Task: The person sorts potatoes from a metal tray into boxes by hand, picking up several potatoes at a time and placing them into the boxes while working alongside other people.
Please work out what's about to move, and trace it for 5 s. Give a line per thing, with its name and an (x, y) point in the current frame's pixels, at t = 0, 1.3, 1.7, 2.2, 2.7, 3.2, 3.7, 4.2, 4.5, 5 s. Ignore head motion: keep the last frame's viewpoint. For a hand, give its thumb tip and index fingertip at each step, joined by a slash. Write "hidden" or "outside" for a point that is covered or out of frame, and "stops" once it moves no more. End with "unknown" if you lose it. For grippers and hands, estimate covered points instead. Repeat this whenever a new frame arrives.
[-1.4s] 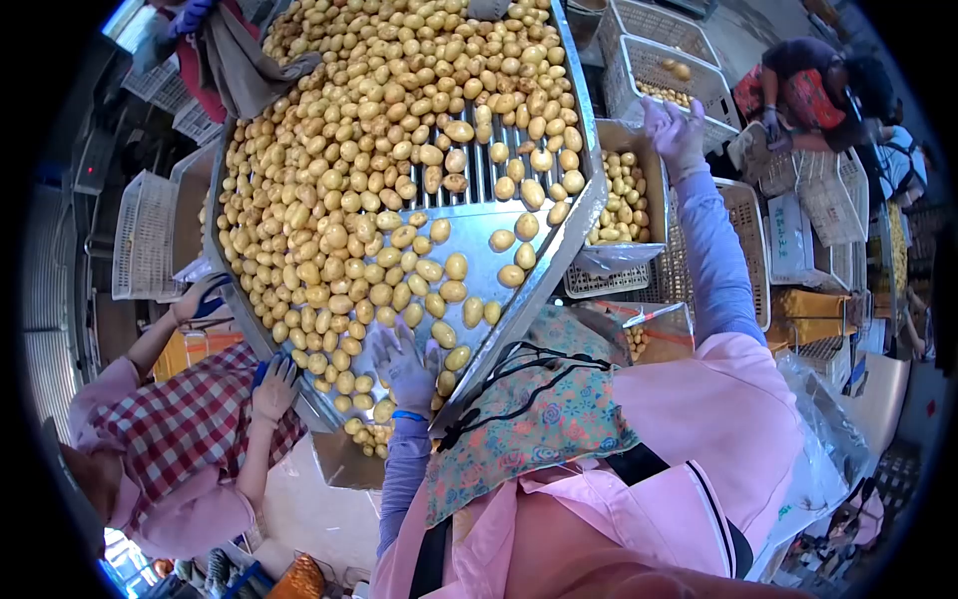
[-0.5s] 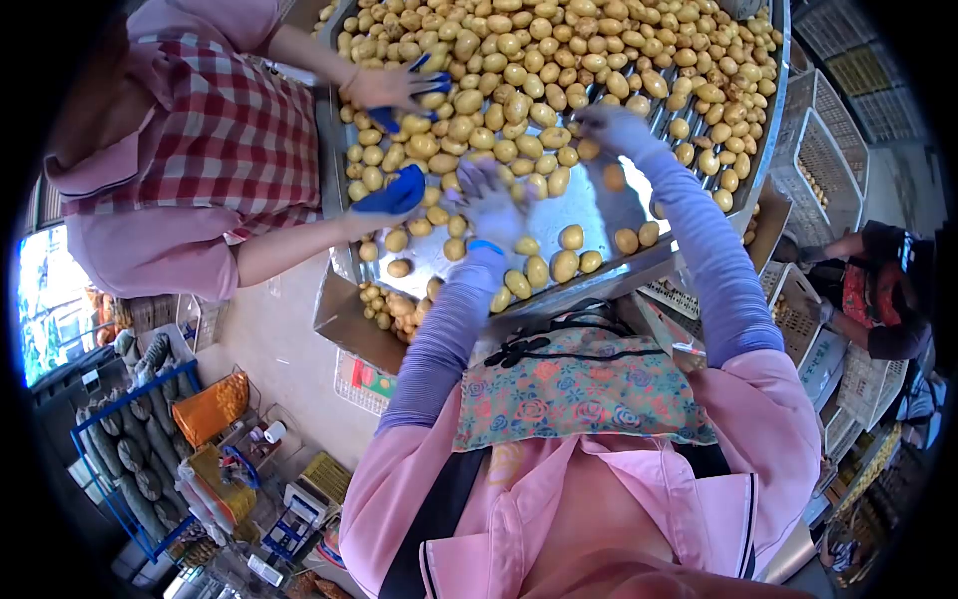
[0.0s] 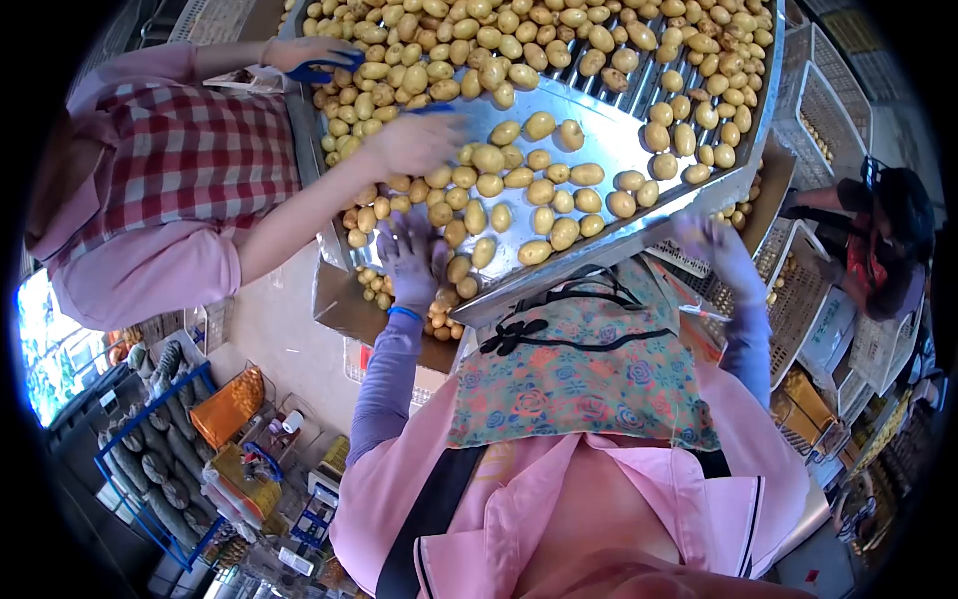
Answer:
handful of yellow potatoes: hidden hidden hidden hidden hidden hidden hidden hidden (591, 94) (836, 152)
left hand: (451, 249)/(428, 216) (417, 193)/(377, 178) (531, 228)/(520, 188) (456, 235)/(427, 207) (501, 129)/(466, 102) (456, 250)/(432, 217) (532, 77)/(520, 45) (531, 147)/(525, 119) (541, 165)/(524, 137) (611, 238)/(615, 188)
right hand: (674, 223)/(667, 200) (694, 299)/(686, 292) (653, 230)/(655, 199) (526, 267)/(505, 242) (646, 102)/(662, 80) (586, 113)/(577, 90) (556, 118)/(549, 111) (543, 57)/(546, 32) (591, 107)/(584, 85) (845, 162)/(835, 150)

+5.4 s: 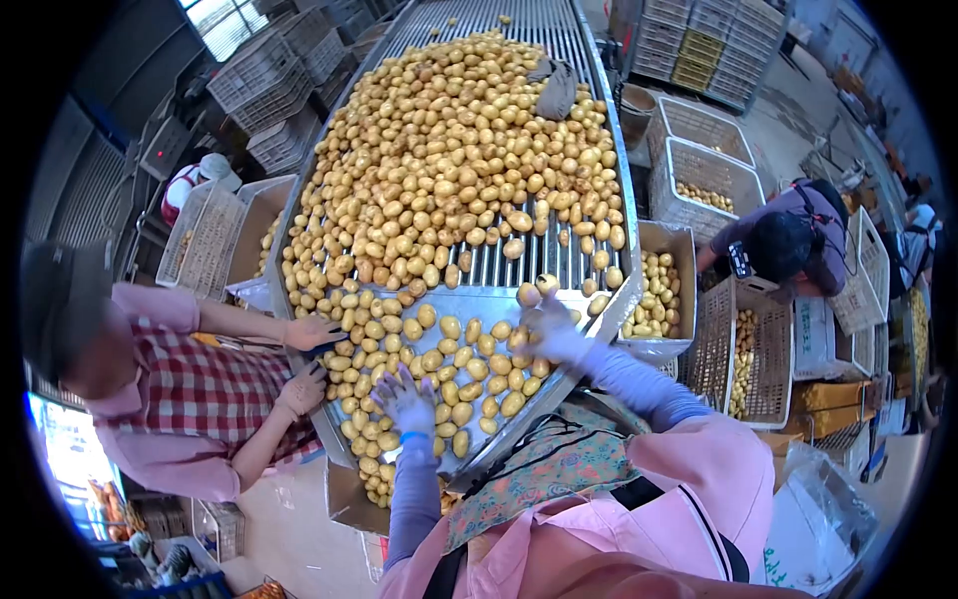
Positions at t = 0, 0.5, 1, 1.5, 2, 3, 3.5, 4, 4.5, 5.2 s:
left hand: (432, 384)/(406, 366) (420, 447)/(395, 428) (404, 404)/(374, 390) (464, 428)/(439, 404) (426, 417)/(403, 395) (415, 417)/(386, 404) (397, 352)/(369, 344) (450, 437)/(434, 414) (458, 388)/(440, 366) (451, 497)/(432, 485)
right hand: (522, 346)/(521, 312) (500, 397)/(477, 372) (501, 366)/(484, 350) (487, 393)/(464, 370) (489, 428)/(470, 425) (467, 451)/(442, 443) (460, 280)/(455, 255) (474, 377)/(447, 351) (486, 410)/(472, 403) (467, 451)/(428, 421)

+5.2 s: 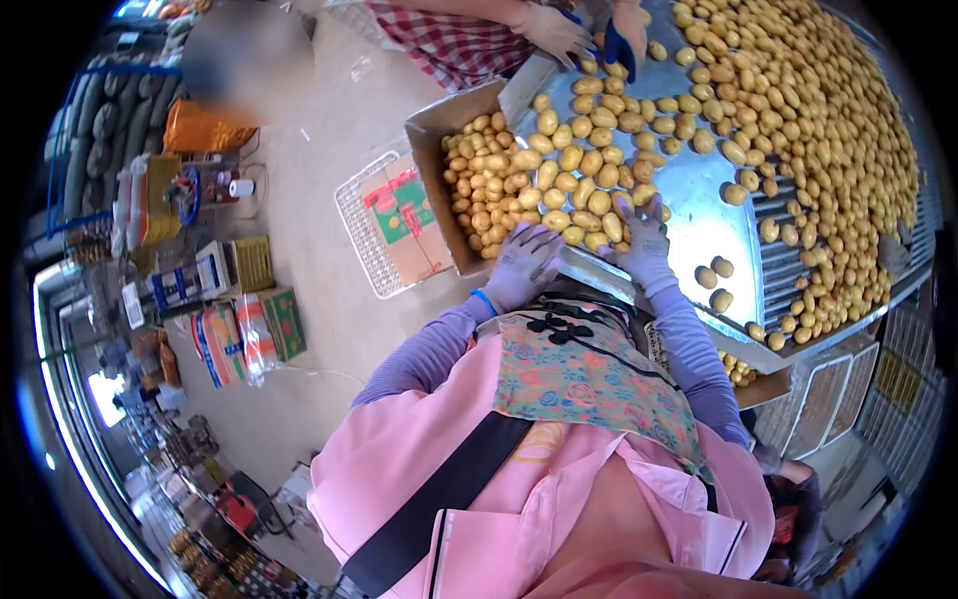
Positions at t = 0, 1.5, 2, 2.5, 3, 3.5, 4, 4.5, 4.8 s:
plastic-lined white cardboard box: hidden (467, 388) (423, 362) (399, 334) (433, 196) (489, 171) stops
left hand: (554, 260)/(559, 234) (464, 364)/(471, 373) (448, 378)/(446, 380) (428, 356)/(429, 364) (463, 218)/(452, 223) (508, 212)/(502, 198) (601, 318)/(591, 297) (653, 487)/(674, 480) (655, 485)/(673, 477)
right hand: (602, 250)/(620, 196) (533, 192)/(524, 179) (527, 194)/(518, 183) (529, 199)/(519, 186) (573, 223)/(569, 208) (630, 255)/(639, 247) (628, 253)/(638, 242) (619, 243)/(624, 234) (619, 244)/(624, 236)

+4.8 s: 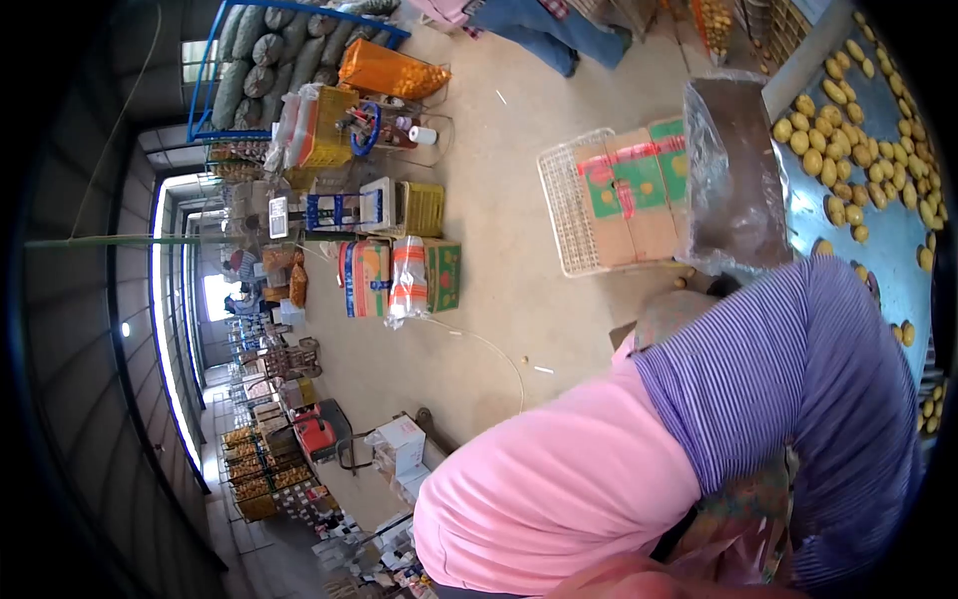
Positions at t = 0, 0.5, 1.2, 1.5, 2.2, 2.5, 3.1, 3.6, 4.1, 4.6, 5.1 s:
plastic-lined white cardboard box: (737, 172) (737, 172) (746, 170) (744, 175) (781, 178) stops
left hand: (846, 522)/(857, 518) (859, 510)/(866, 503) (809, 250)/(812, 205) (789, 231)/(794, 206) (872, 329)/(895, 300) (878, 403)/(907, 393) (880, 417)/(911, 405) (882, 413)/(912, 400) (883, 412)/(912, 399) (882, 410)/(912, 399) (885, 430)/(910, 415)
right hand: (847, 276)/(849, 270) (849, 267)/(849, 264) (860, 300)/(862, 296) (861, 304)/(863, 298) (884, 382)/(892, 384) (852, 442)/(852, 440) (820, 398)/(816, 400) (814, 407)/(813, 410) (813, 445)/(810, 452) (819, 443)/(823, 447) (809, 460)/(812, 457)

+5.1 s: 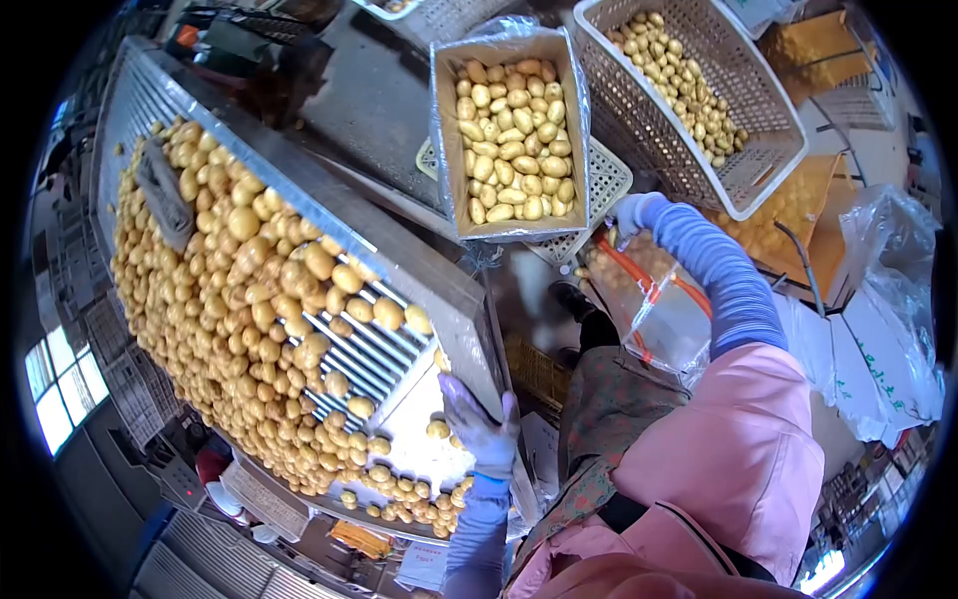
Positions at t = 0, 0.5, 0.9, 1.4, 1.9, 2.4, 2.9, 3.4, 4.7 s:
handful of pale potatoes: (611, 234) (758, 89) hidden hidden hidden hidden hidden hidden hidden
left hand: (510, 398)/(447, 386) (512, 416)/(456, 407) (491, 495)/(458, 492) (436, 493)/(403, 494) (252, 420)/(249, 406) (326, 462)/(320, 457) (470, 506)/(437, 517) (470, 508)/(432, 517) (473, 503)/(436, 503)
right hand: (624, 234)/(615, 216) (780, 99)/(809, 82) (557, 420)/(535, 401) (362, 443)/(347, 430) (205, 378)/(194, 347) (300, 442)/(292, 413) (419, 481)/(394, 483) (445, 496)/(415, 493) (461, 476)/(425, 477)

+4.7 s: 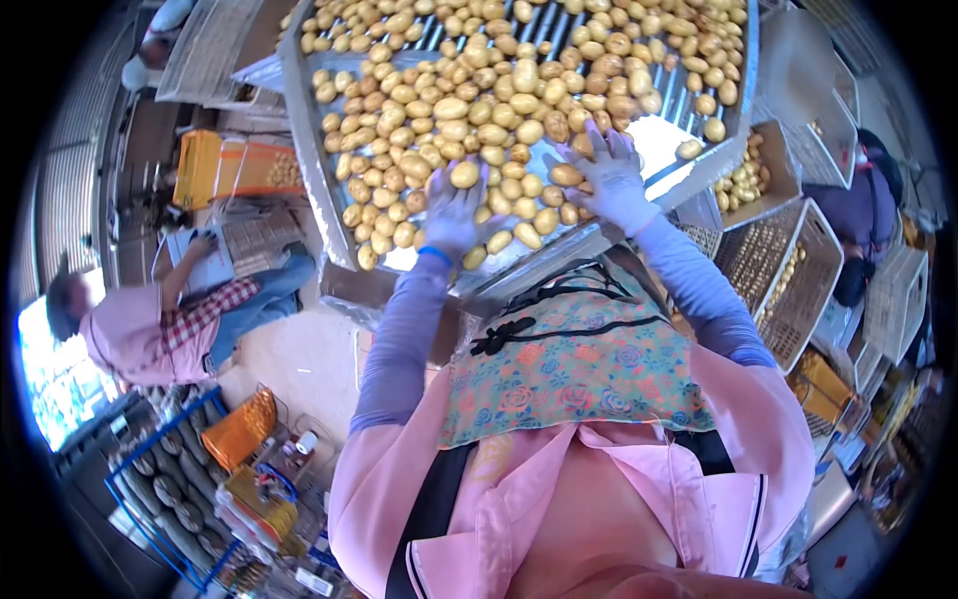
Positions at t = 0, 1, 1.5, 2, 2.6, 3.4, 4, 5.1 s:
purple-gray work glove: hidden hidden hidden hidden (595, 187) (670, 136) (654, 151) (628, 157)
left hand: (506, 215)/(490, 169) (487, 231)/(479, 202) (524, 159)/(522, 139) (557, 190)/(553, 169) (594, 160)/(620, 144) (576, 266)/(591, 233) (502, 88)/(585, 44) (771, 226)/(805, 142)
right hand: (575, 184)/(566, 144) (522, 166)/(511, 154) (615, 149)/(607, 128) (587, 175)/(582, 165) (630, 134)/(625, 122) (706, 118)/(703, 99) (667, 128)/(658, 124) (639, 141)/(634, 137)

